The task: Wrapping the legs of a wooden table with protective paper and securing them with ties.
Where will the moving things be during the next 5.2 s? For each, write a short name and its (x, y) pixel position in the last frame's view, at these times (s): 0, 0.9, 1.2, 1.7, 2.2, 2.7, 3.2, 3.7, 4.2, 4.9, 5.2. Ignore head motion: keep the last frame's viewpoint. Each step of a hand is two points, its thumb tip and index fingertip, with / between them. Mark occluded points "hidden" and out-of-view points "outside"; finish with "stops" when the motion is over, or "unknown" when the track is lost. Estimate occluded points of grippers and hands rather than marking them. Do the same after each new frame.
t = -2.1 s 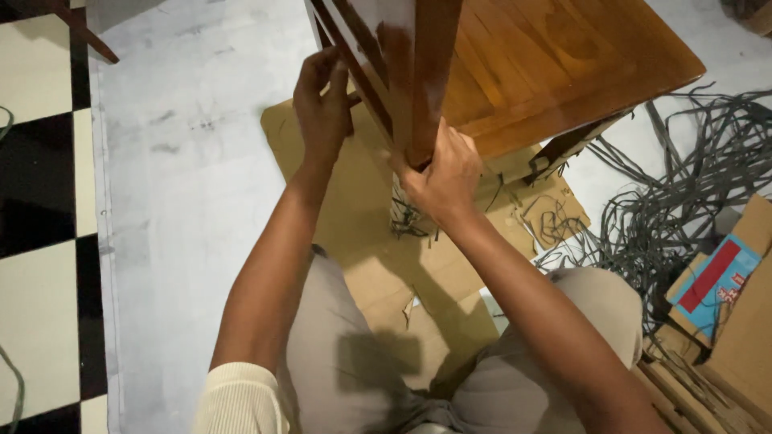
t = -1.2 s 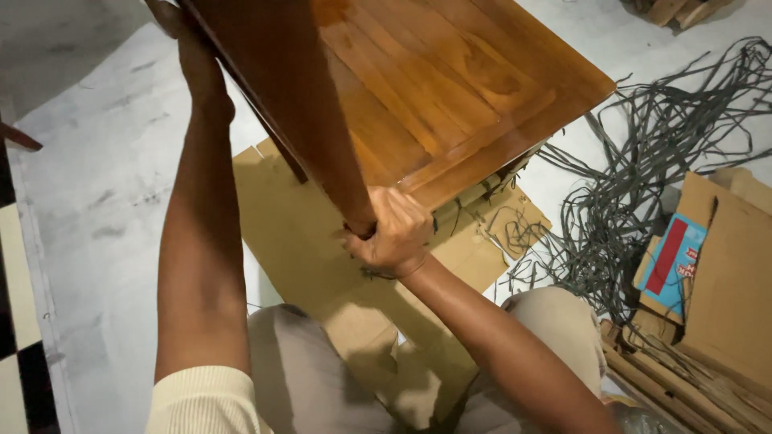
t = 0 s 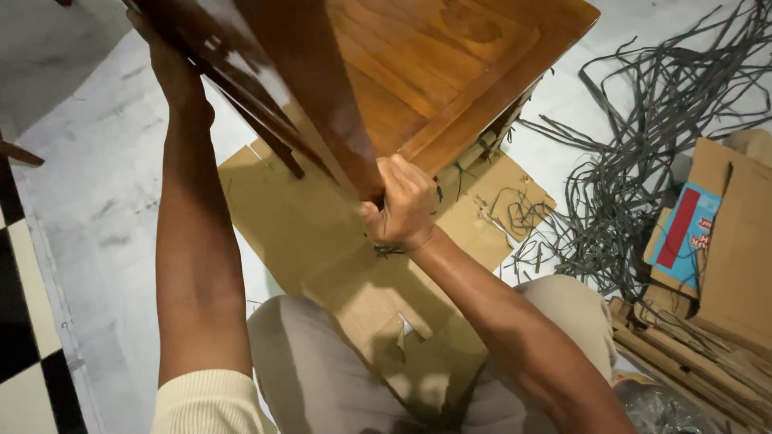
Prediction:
wooden chair-like table: (392, 78) (382, 107) (369, 108) (375, 104) (385, 82) (357, 69) (354, 73) (386, 93) (395, 92) (394, 82) (402, 76)
large flat cardboard sheet: (374, 241) (374, 241) (367, 253) (359, 255) (355, 230) (354, 210) (375, 208) (385, 226) (397, 234) stops
left hand: (133, 28)/(167, 8) (267, 239)/(251, 247) (297, 280)/(286, 287) (288, 271)/(286, 286) (296, 256)/(299, 252) (312, 249)/(315, 250) (357, 261)/(360, 274) (400, 279)/(408, 290) (362, 248)/(331, 260) (242, 109)/(269, 95) (245, 105)/(267, 109)
right hand: (358, 201)/(378, 162) (301, 229)/(343, 194) (292, 233)/(333, 201) (298, 230)/(331, 183) (316, 194)/(347, 160) (341, 161)/(363, 129) (429, 147)/(439, 123) (505, 154)/(499, 130) (518, 143)/(512, 118) (527, 143)/(514, 132) (532, 141)/(519, 132)

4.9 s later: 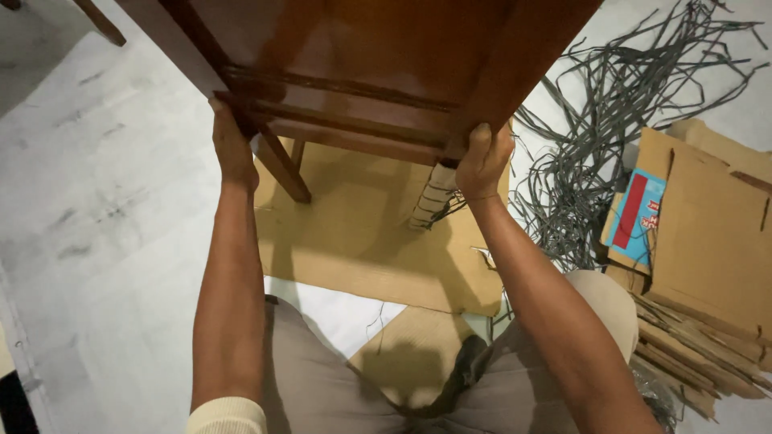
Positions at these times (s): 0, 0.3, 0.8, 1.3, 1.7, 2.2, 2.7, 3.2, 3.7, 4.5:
wooden chair-like table: (362, 72) (369, 67) (371, 77) (363, 90) (313, 98) (322, 101) (320, 97) (307, 97) (304, 98) (334, 103)
left hand: (215, 103)/(242, 90) (218, 98)/(239, 103) (221, 113)/(242, 112) (209, 144)/(227, 147) (166, 176)/(181, 176) (212, 197)/(220, 199) (291, 202)/(278, 200) (290, 190)/(281, 184) (300, 186)/(290, 182) (370, 230)/(358, 204)
right hand: (487, 123)/(476, 115) (492, 122)/(481, 115) (512, 127)/(501, 140) (500, 125)/(486, 114) (458, 114)/(446, 106) (477, 75)/(470, 58) (470, 57)/(491, 43) (386, 126)/(433, 93) (389, 106)/(436, 71) (454, 96)/(471, 73)

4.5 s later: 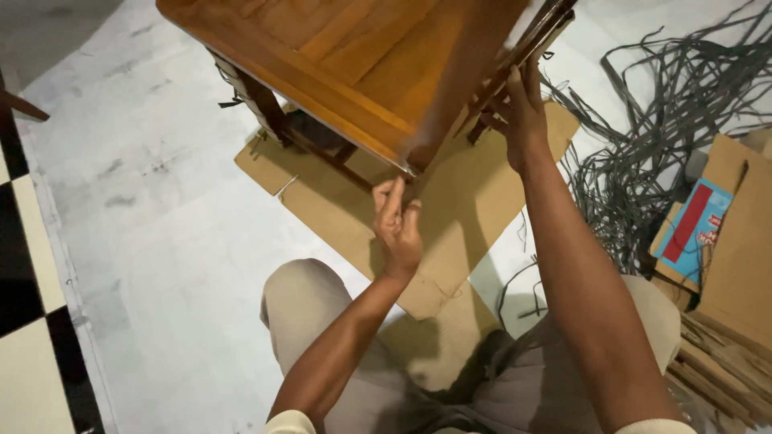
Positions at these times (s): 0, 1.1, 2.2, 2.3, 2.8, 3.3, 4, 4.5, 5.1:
wooden chair-like table: (386, 72) (364, 67) stops
brown paper strip: hidden hidden hidden hidden (685, 335) (686, 338) (699, 337) (713, 318) (565, 275)
black plastic tie: hidden hidden hidden (644, 315) (641, 325) (640, 324) (638, 308) (592, 261) (497, 257)
left hand: (410, 204)/(401, 177) (548, 277)/(547, 264) (517, 291)/(516, 279) (517, 292)/(515, 280) (514, 290)/(511, 278) (513, 289)/(509, 278) (518, 289)/(516, 278) (550, 286)/(557, 249) (558, 308)/(574, 261)
right hand: (513, 74)/(531, 51) (575, 278)/(569, 273) (605, 311)/(610, 309) (604, 313)/(609, 309) (601, 301)/(611, 294) (608, 302)/(608, 307) (617, 284)/(621, 287) (581, 273)/(582, 275) (610, 288)/(597, 291)

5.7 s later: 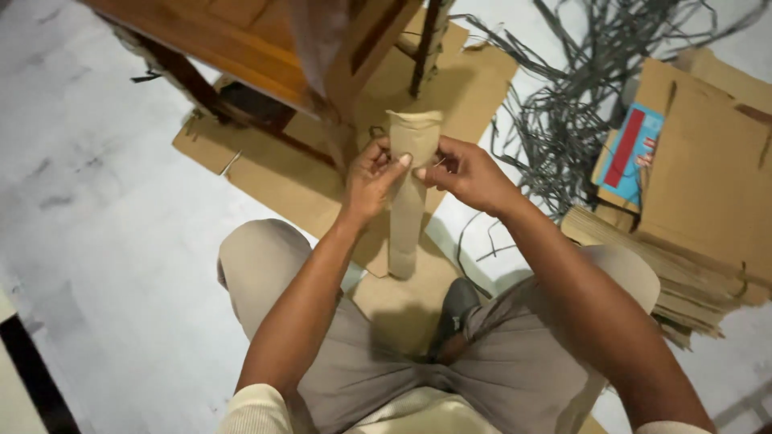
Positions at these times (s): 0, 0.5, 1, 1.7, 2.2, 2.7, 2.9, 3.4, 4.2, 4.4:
brown paper strip: (409, 193) (403, 200) (408, 197) (414, 189) (380, 224) (375, 245) (368, 258) (272, 234) (253, 206) (253, 206)
black plastic tie: (376, 134) (361, 159) (377, 157) (395, 190) (366, 173) (346, 171) (351, 171) (367, 173) (438, 196) (438, 196)
left hand: (405, 160)/(404, 143) (366, 153)/(371, 156) (388, 163)/(387, 164) (402, 178)/(405, 182) (367, 163)/(370, 163) (342, 157)/(348, 158) (350, 155)/(356, 157) (371, 163)/(375, 165) (460, 222)/(462, 218) (452, 229)/(457, 226)
right hand: (420, 174)/(414, 156) (404, 173)/(405, 170) (426, 164)/(429, 175) (418, 189)/(421, 187) (392, 229)/(392, 218) (384, 276)/(383, 262) (378, 283)/(381, 272) (356, 290)/(353, 291) (559, 222)/(564, 214) (565, 213)/(573, 208)

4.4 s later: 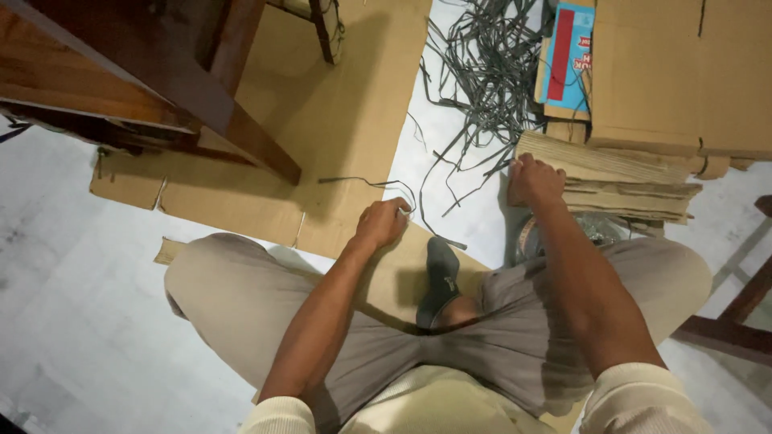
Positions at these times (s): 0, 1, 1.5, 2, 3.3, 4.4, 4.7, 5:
brown paper strip: (609, 178) (551, 144) (360, 177) (257, 184) (261, 160) (246, 172) stops
black plastic tie: (374, 183) (374, 183) (374, 183) (374, 183) (359, 185) (270, 162) (251, 172) (256, 177)
left hand: (403, 214)/(408, 209) (398, 219)/(400, 209) (370, 180)/(335, 121) (266, 184)/(254, 166) (278, 141)/(241, 126) (250, 156)/(207, 132) (246, 160)/(225, 145) (245, 158)/(225, 132)
right hand: (515, 163)/(522, 155) (498, 125)/(503, 121) (414, 135)/(395, 132) (278, 136)/(276, 125) (371, 223)/(372, 213) (261, 168)/(268, 137) (245, 167)/(245, 136) (242, 169)/(244, 111)

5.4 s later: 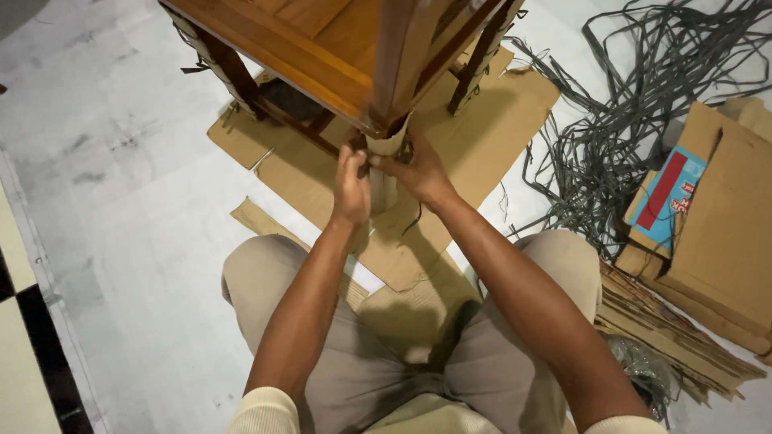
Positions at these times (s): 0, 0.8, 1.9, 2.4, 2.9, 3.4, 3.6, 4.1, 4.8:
left hand: (360, 155)/(365, 141) (360, 152)/(365, 123) (369, 168)/(372, 169) (377, 169)/(379, 173) (384, 174)/(387, 176) (386, 185)/(383, 179) (388, 191)/(387, 185) (381, 180)/(378, 172) (382, 185)/(383, 185)
right hand: (374, 160)/(395, 117) (368, 164)/(384, 143) (368, 161)/(390, 138) (407, 162)/(415, 141) (401, 157)/(403, 156) (392, 166)/(390, 168) (390, 168)/(386, 168) (389, 168)/(387, 172) (403, 177)/(396, 166)

